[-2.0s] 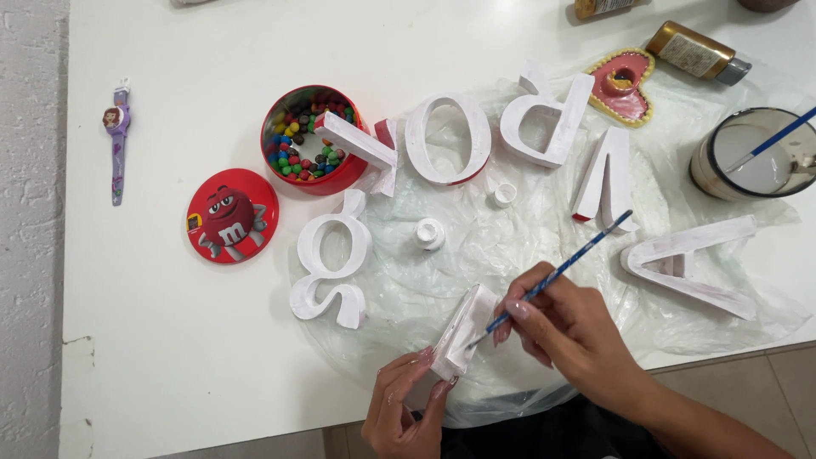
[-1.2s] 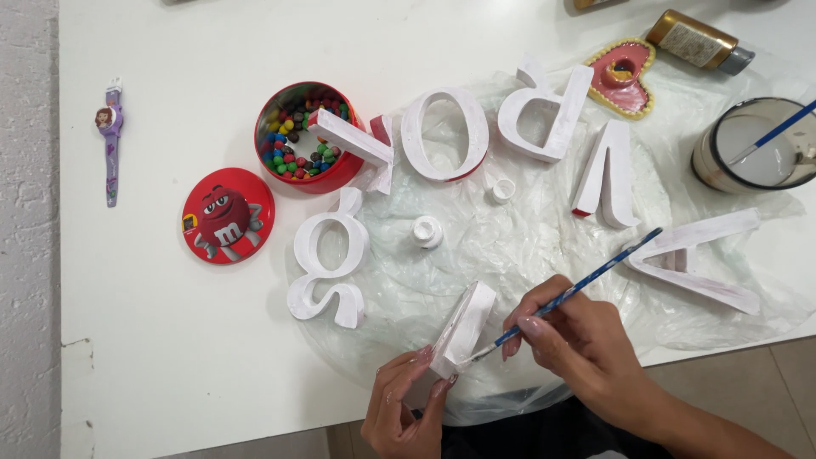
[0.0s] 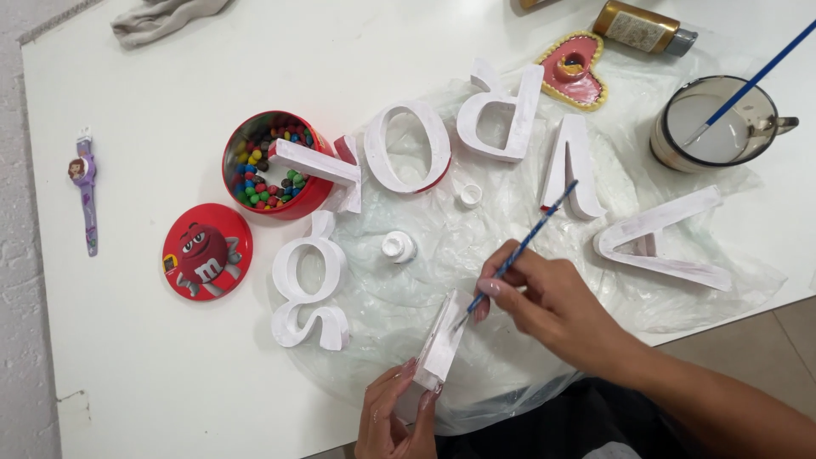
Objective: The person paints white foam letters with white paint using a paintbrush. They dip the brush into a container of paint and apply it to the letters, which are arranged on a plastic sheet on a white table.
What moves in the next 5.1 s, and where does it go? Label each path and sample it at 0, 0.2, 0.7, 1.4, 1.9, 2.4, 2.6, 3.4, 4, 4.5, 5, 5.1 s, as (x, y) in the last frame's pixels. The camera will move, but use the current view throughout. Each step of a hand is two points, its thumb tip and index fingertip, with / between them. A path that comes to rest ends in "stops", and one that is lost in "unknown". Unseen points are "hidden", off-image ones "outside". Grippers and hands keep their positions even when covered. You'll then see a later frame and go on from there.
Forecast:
blue paintbrush with white paint smears: (513, 258) (521, 242) (530, 222) (531, 229) (500, 256) (485, 279) (488, 290) (495, 349) (513, 279) (515, 233) (531, 233) (547, 238)
right hand: (487, 278)/(486, 288) (489, 266)/(489, 275) (497, 249)/(493, 260) (503, 253)/(503, 263) (484, 274)/(482, 274) (473, 292)/(476, 284) (474, 299)/(480, 296) (473, 343)/(479, 340) (485, 304)/(473, 316) (489, 261)/(482, 272) (507, 256)/(503, 266) (511, 263)/(502, 268)

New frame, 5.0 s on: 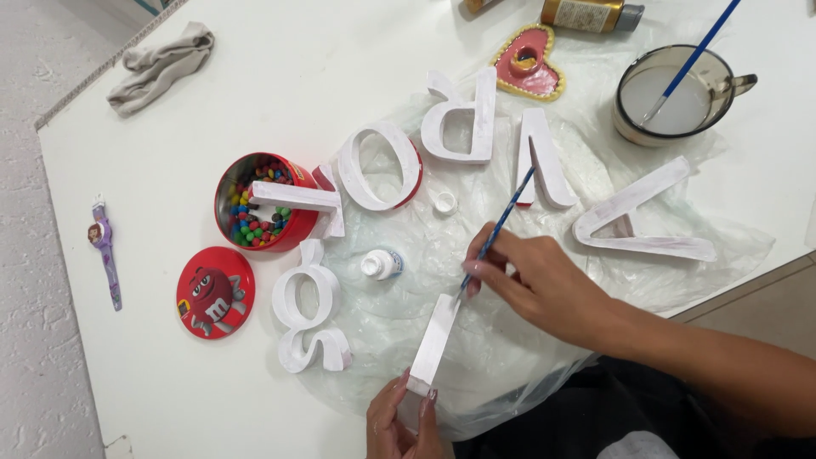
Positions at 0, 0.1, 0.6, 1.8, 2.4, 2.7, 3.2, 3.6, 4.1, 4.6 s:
blue paintbrush with white paint smears: (493, 236) (508, 239) (545, 382) (526, 406) (542, 403) (544, 406) (522, 413) (534, 407) (547, 402) (540, 396)
white foam letter with straight strokes: (432, 347) (433, 349) (423, 347) (417, 371) (419, 368) (421, 366) (422, 366) (422, 364) stops
left hand: (429, 391)/(406, 385) (427, 391)/(405, 385) (421, 392)/(399, 387) (432, 390)/(408, 400) stops
right hand: (472, 262)/(473, 271) (475, 269)/(471, 274) (511, 370)/(499, 360) (520, 395)/(487, 401) (526, 390)/(494, 393) (543, 402)/(511, 403) (507, 411)/(477, 401) (511, 402)/(483, 393) (517, 394)/(489, 387) (512, 386)/(484, 381)

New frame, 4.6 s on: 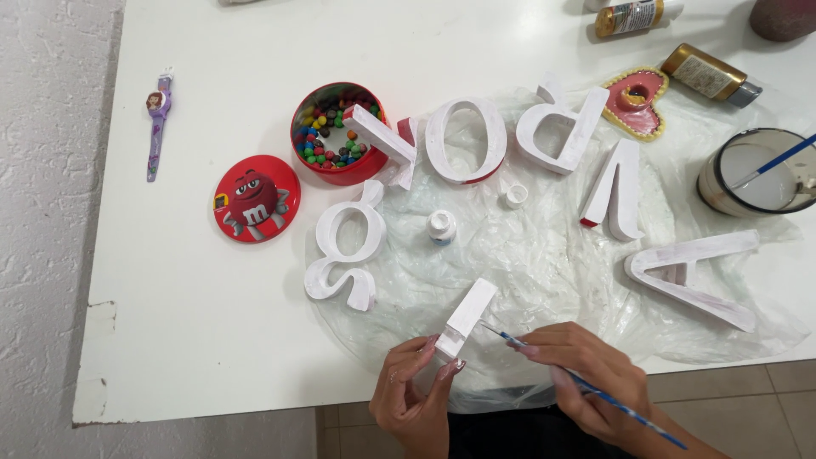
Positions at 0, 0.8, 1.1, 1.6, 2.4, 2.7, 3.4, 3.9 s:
blue paintbrush with white paint smears: (581, 384) (585, 397) (584, 403) (595, 407) (657, 174) (550, 163) (786, 259) (793, 281)
small white paint bottle cap: (515, 195) (515, 195) (515, 195) (515, 195) (515, 195) (515, 195) (515, 195) (539, 199)
left hand: (458, 355)/(437, 354) (463, 360)/(424, 363) (464, 360)/(423, 365) (463, 360)/(423, 369) (455, 358)/(417, 368) (457, 358)/(417, 363) (518, 262)/(521, 212) (513, 213)/(540, 194)
right hand: (554, 368)/(527, 355) (550, 388)/(517, 374) (541, 390)/(509, 378) (552, 392)/(520, 379) (612, 183)/(608, 185) (543, 171)/(548, 177) (725, 235)/(724, 221) (739, 262)/(727, 247)

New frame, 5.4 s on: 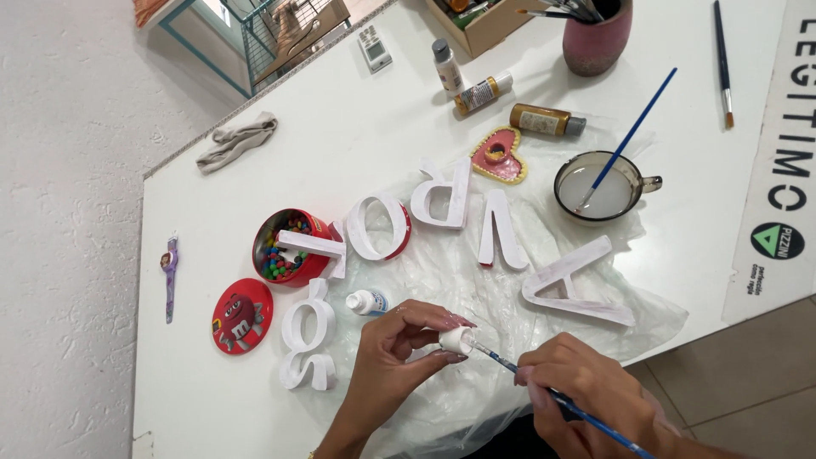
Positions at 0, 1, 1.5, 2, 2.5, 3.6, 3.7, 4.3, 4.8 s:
blue paintbrush with white paint smears: (561, 400) (668, 375) (675, 348) hidden hidden (606, 359) (602, 362) (537, 345) (493, 390)
white foam letter with straight strokes: (395, 386) (395, 386) (395, 386) (395, 386) (395, 386) (394, 381) (393, 382) (435, 352) (427, 339)
small white paint bottle cap: (458, 340) (437, 289) (433, 275) (437, 276) (437, 276) (437, 276) (437, 276) hidden hidden
left hand: (463, 357)/(453, 329) (439, 301)/(441, 278) (445, 287)/(426, 251) (412, 291)/(405, 256) (391, 436)/(353, 413) (401, 397)/(377, 389) (402, 399)/(377, 392) (438, 367)/(426, 350) (431, 346)/(416, 325)
right hand: (533, 385)/(527, 381) (662, 365)/(650, 366) (719, 356)/(687, 353) unknown

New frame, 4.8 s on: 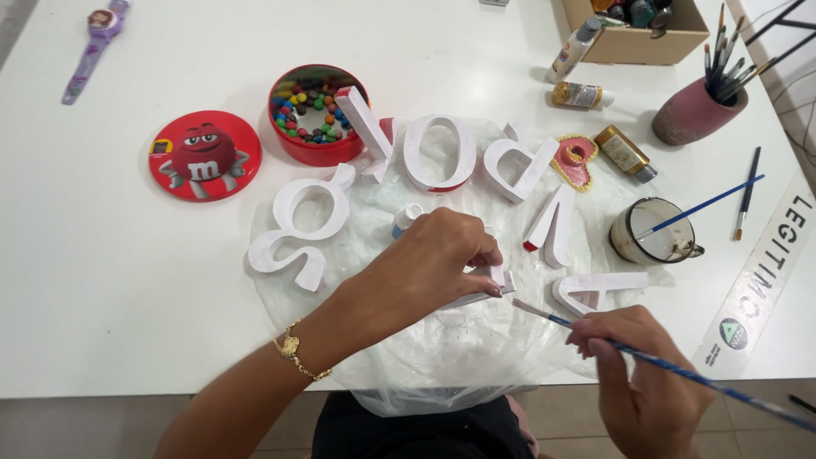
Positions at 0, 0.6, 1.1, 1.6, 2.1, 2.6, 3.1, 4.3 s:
blue paintbrush with white paint smears: (663, 365) (597, 287) (605, 287) (617, 279) (585, 285) (563, 298) (545, 325) (517, 369)
left hand: (498, 297)/(491, 269) (490, 289)/(487, 266) (494, 285)/(486, 264) (495, 287)/(487, 261) (495, 287)/(486, 261) (494, 287)/(487, 261) (492, 285)/(485, 261) (496, 280)/(476, 258)
right hand: (601, 334)/(584, 329) (550, 283)/(541, 282) (543, 275)/(539, 277) (556, 265)/(549, 272) (541, 271)/(536, 275) (521, 281)/(514, 288) (502, 303)/(494, 302) (490, 339)/(484, 330)

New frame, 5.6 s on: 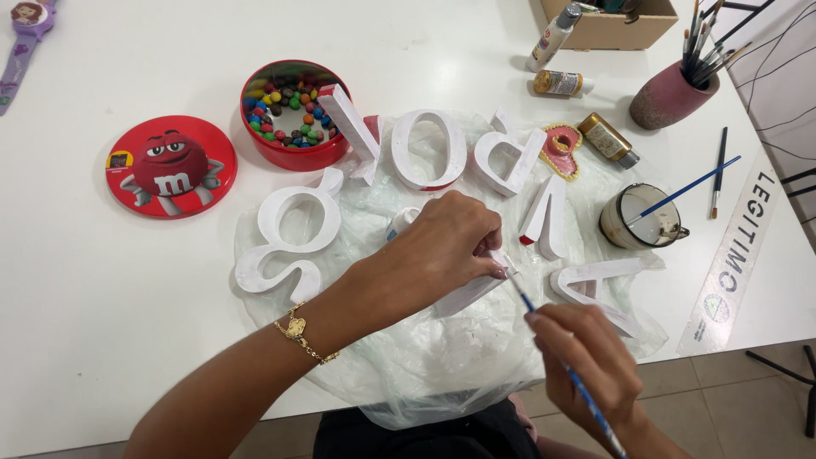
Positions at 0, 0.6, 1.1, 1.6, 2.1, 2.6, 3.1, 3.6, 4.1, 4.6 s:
blue paintbrush with white paint smears: (567, 366) (579, 356) (588, 359) (637, 331) (606, 248) (664, 274) (561, 326) (574, 327) (574, 342) (607, 356)
white foam letter with straight strokes: (474, 291) (474, 288) (474, 288) (475, 290) (478, 291) (502, 293) (497, 296) stops
left hand: (504, 278)/(487, 255) (501, 277)/(485, 255) (502, 278)/(485, 256) (501, 279)/(485, 257) (503, 285)/(490, 263) (507, 293)/(506, 273) (503, 295)/(504, 275) stops
right hand: (537, 330)/(527, 323) (541, 321)/(533, 310) (548, 329)/(540, 320) (589, 302)/(578, 298) (578, 251)/(566, 256) (610, 269)/(591, 272) (527, 314)/(525, 311) (538, 317)/(534, 313) (543, 323)/(541, 318) (561, 326)/(557, 330)

